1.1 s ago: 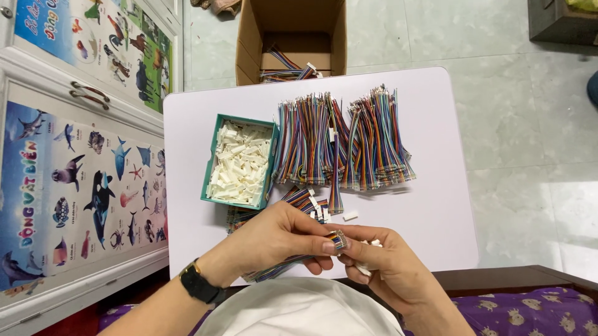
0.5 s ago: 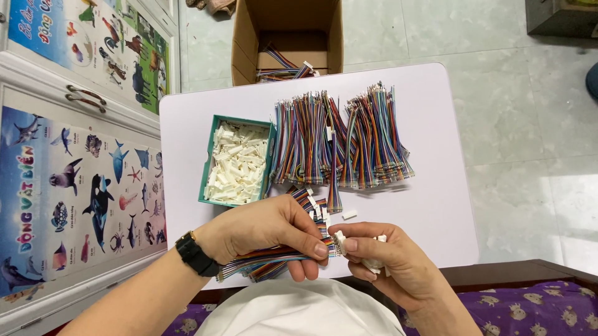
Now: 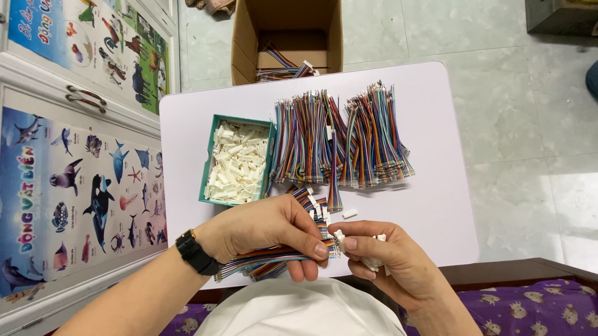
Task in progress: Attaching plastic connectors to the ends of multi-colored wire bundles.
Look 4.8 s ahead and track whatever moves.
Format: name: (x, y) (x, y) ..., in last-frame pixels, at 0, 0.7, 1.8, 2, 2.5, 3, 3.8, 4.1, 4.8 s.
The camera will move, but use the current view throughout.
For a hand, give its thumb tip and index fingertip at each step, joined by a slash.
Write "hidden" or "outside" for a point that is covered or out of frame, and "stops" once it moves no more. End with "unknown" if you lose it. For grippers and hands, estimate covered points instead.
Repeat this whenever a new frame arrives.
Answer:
multi-colored wire ribbon: (277, 256) (274, 253) (276, 251) (274, 251) (274, 252) (275, 254) (275, 246) (272, 244) (278, 229)
white plastic connector: (339, 240) (341, 242) (340, 242) (338, 243) (334, 242) (328, 242) (328, 239) (327, 238) (328, 226)
handful of white connectors: (375, 254) (376, 255) (378, 254) (375, 254) (373, 243) (364, 244) (362, 243) stops
left hand: (321, 254)/(321, 264) (321, 253)/(321, 262) (321, 252)/(323, 259) (319, 252)/(321, 259) (317, 253)/(316, 259) (320, 254)/(316, 263) (311, 245)/(310, 262) (309, 239)/(309, 253) (315, 238)/(314, 225)
right hand: (348, 246)/(332, 232) (350, 246)/(334, 232) (348, 243)/(334, 231) (348, 245)/(333, 233) (339, 247)/(331, 236) (331, 251)/(325, 241) (333, 246)/(329, 236) (327, 244)/(323, 235) (334, 230)/(328, 223)

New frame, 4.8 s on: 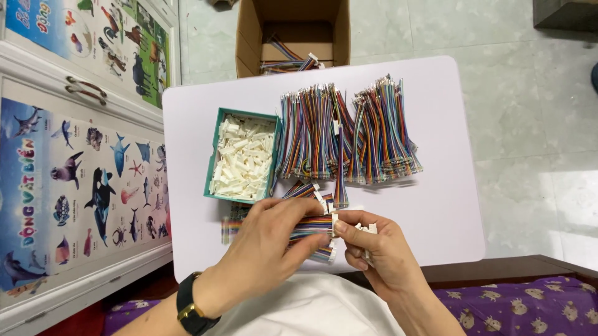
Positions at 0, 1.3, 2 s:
left hand: (322, 236)/(321, 224) (315, 232)/(315, 218) (337, 207)/(341, 203)
right hand: (339, 228)/(334, 220) (349, 207)/(348, 205) (350, 218)/(343, 223)

